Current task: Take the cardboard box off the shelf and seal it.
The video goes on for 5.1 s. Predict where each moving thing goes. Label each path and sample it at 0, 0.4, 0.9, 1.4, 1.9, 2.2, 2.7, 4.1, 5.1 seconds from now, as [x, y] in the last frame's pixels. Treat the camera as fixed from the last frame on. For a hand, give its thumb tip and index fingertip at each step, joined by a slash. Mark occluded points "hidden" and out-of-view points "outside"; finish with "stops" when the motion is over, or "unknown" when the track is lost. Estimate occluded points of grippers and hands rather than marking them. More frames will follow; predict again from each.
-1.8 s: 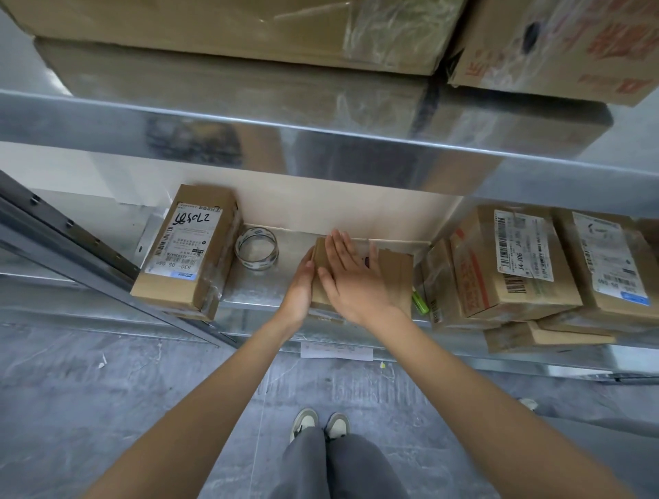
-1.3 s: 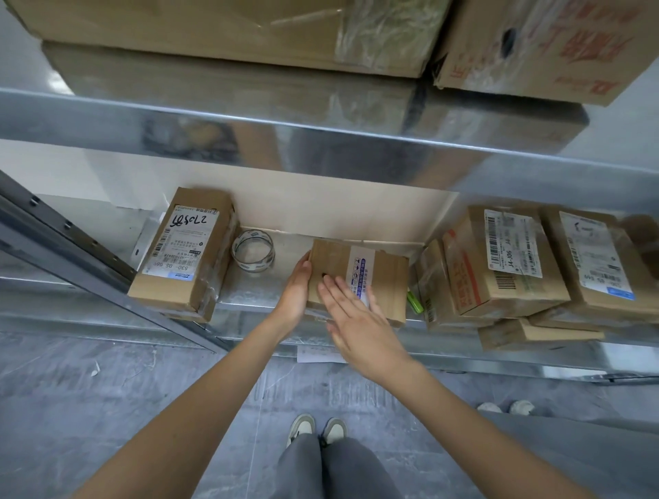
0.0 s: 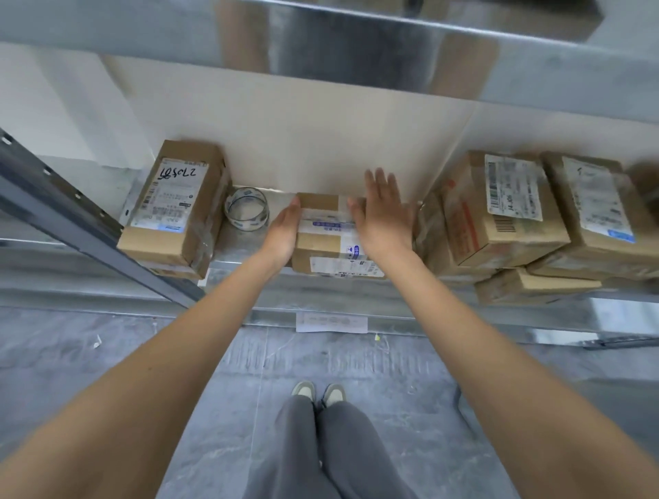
left hand: [297, 195]/[317, 210] [297, 195]/[305, 205] [294, 196]/[301, 204] [289, 191]/[297, 194] [288, 198]/[295, 195] [293, 199]/[304, 197] [296, 193]/[312, 206] [295, 198]/[310, 198] [294, 211]/[303, 244]
right hand: [351, 195]/[371, 169] [312, 225]/[313, 196] [307, 261]/[308, 221] [315, 228]/[318, 193] [309, 205]/[308, 200] [314, 202]/[317, 171] [310, 242]/[312, 215] [311, 199]/[319, 171] [404, 225]/[393, 229]

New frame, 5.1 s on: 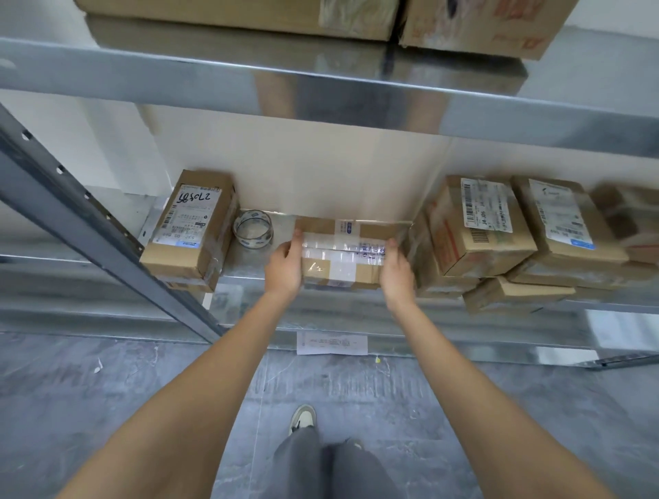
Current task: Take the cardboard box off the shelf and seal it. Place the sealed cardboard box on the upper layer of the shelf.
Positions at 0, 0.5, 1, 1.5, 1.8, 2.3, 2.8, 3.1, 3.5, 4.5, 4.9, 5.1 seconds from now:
cardboard box with white and blue printed tape: [342, 253] [368, 251] [558, 143] outside [650, 16] [592, 46] stops
long cardboard box with handwritten label: [192, 228] [192, 228] [192, 228] [192, 228] [192, 228] [192, 228] [192, 228] [192, 228] [201, 227] [292, 224] [333, 258] [318, 246]
left hand: [297, 228]/[304, 258] [305, 233]/[315, 250] [587, 38]/[533, 146] outside [650, 1]/outside [562, 52]/outside [277, 238]/[283, 220] [167, 252]/[151, 244] [150, 201]/[152, 194] [239, 176]/[227, 195] [287, 243]/[277, 249] [275, 236]/[265, 248]
right hand: [394, 239]/[385, 245] [454, 248]/[425, 263] outside outside outside outside [465, 189]/[463, 173] [278, 197]/[287, 175] [222, 200]/[228, 204] [290, 198]/[276, 185] [335, 235]/[312, 223] [320, 223]/[307, 214]

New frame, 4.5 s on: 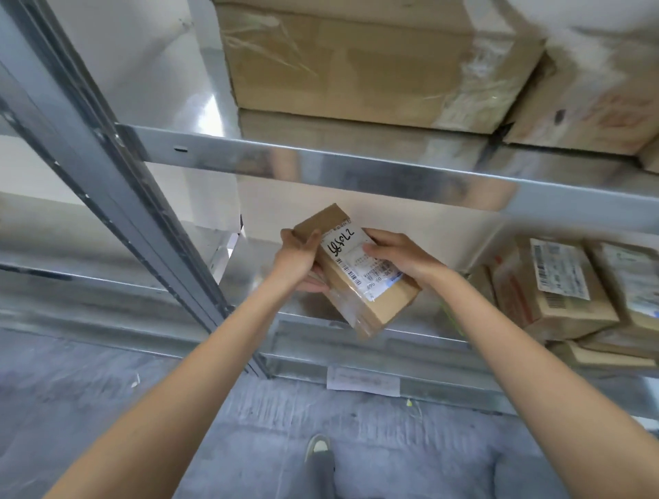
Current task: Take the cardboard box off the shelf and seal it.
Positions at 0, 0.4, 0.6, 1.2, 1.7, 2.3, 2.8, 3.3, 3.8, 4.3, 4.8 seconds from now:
long cardboard box with handwritten label: [356, 270] [391, 303] [377, 290] [376, 285] [377, 284] [382, 290] [386, 282] [380, 292] [377, 291] [375, 289] [374, 283]
roll of clear tape: [309, 265] [309, 265] [309, 265] [309, 265] [309, 265] [309, 265] [309, 265] [309, 265] [304, 268] [340, 251] [399, 310]
left hand: [318, 227]/[302, 241] [352, 288]/[341, 293] [340, 281]/[330, 291] [344, 257]/[342, 261] [345, 263]/[332, 255] [343, 285]/[333, 265] [335, 261]/[346, 265] [333, 274]/[335, 268] [317, 298]/[325, 262] [347, 230]/[344, 209] [405, 295]/[398, 269]
right hand: [365, 250]/[351, 236] [399, 284]/[376, 270] [383, 270]/[369, 260] [426, 267]/[420, 291] [424, 257]/[423, 282] [427, 296]/[432, 295] [446, 277]/[444, 281] [432, 291]/[435, 287] [427, 295]/[433, 291] [416, 288]/[436, 283] [409, 286]/[405, 287]

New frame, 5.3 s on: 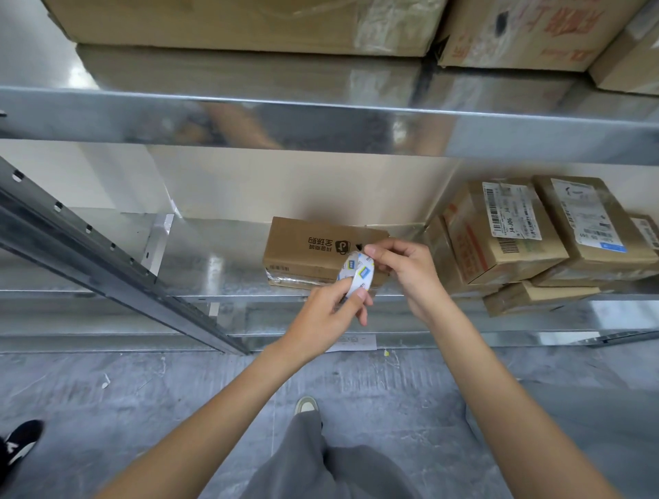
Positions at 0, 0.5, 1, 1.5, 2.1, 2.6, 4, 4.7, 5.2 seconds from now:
long cardboard box with handwritten label: [323, 252] [323, 252] [323, 252] [323, 252] [326, 252] [331, 249] [332, 248] [309, 259] [312, 259]
roll of clear tape: [356, 275] [361, 281] [353, 312] [358, 295] [355, 298] [336, 301] [327, 299] [338, 257] [338, 252]
left hand: [363, 288]/[368, 307] [370, 284]/[371, 318] [359, 290]/[366, 323] [358, 272]/[369, 307] [357, 273]/[332, 255] [353, 277]/[343, 248] [354, 280]/[344, 246] [341, 276]/[336, 268] [338, 264]/[337, 265]
right hand: [365, 252]/[367, 255] [374, 225]/[377, 229] [371, 215]/[374, 215] [366, 211]/[369, 216] [359, 229]/[363, 229] [371, 241]/[366, 238] [361, 297]/[342, 262] [344, 282]/[341, 273] [350, 274]/[349, 254]

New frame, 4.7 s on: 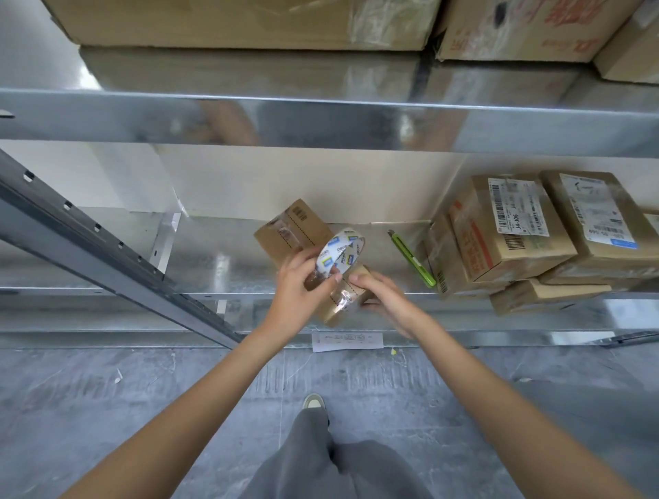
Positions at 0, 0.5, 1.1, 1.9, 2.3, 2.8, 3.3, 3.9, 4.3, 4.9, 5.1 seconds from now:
long cardboard box with handwritten label: [312, 257] [315, 257] [313, 259] [312, 257] [313, 258] [316, 256] [317, 252] [318, 256] [331, 254] [337, 257] [337, 257]
roll of clear tape: [340, 254] [339, 250] [290, 278] [283, 295] [281, 293] [281, 297] [281, 297] [288, 285] [347, 255] [311, 258] [305, 257]
left hand: [343, 273]/[339, 266] [341, 261]/[340, 263] [290, 284]/[266, 289] [282, 301]/[266, 309] [281, 298]/[266, 307] [280, 303]/[273, 307] [280, 301]/[275, 305] [301, 284]/[289, 277] [335, 260]/[339, 252] [279, 269]/[288, 245] [274, 270]/[283, 256]
right hand: [347, 280]/[344, 271] [354, 271]/[353, 251] [355, 267]/[354, 244] [324, 287]/[358, 242] [316, 289]/[345, 247] [320, 293]/[329, 269] [310, 317]/[305, 278] [319, 296]/[338, 247] [333, 282]/[349, 259] [333, 277]/[354, 244] [336, 277]/[352, 244]

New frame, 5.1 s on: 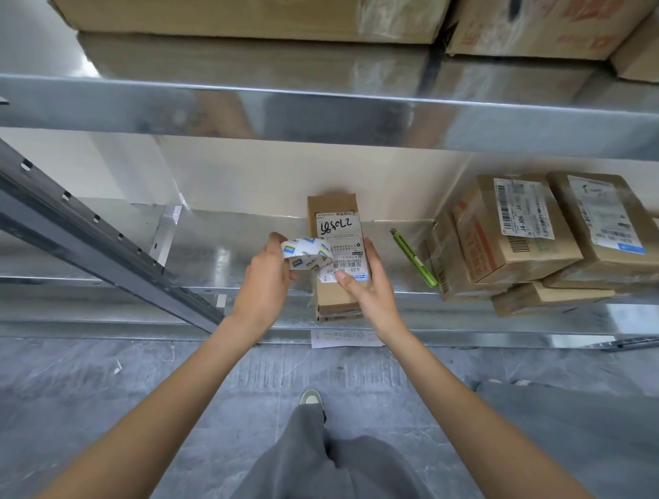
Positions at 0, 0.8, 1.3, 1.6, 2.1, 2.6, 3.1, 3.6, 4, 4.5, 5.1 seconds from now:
roll of clear tape: [306, 253] [287, 260] [290, 256] [288, 258] [351, 237] [381, 249] [359, 237] [334, 236] [313, 245] [308, 249] [286, 254]
left hand: [275, 266]/[284, 252] [305, 266]/[315, 269] [305, 264]/[312, 265] [290, 269]/[302, 269] [343, 273]/[316, 249] [375, 268]/[360, 233] [350, 238]/[349, 241] [345, 236]/[337, 226] [320, 233]/[318, 238] [321, 244]/[310, 243] [306, 250]/[295, 251]
right hand: [337, 275]/[354, 242] [341, 268]/[364, 237] [312, 287]/[330, 254] [311, 289]/[321, 255] [347, 272]/[355, 244] [365, 270]/[371, 254] [361, 280]/[377, 250] [361, 274]/[378, 246] [363, 274]/[369, 246] [308, 298]/[351, 244] [311, 298]/[348, 243]

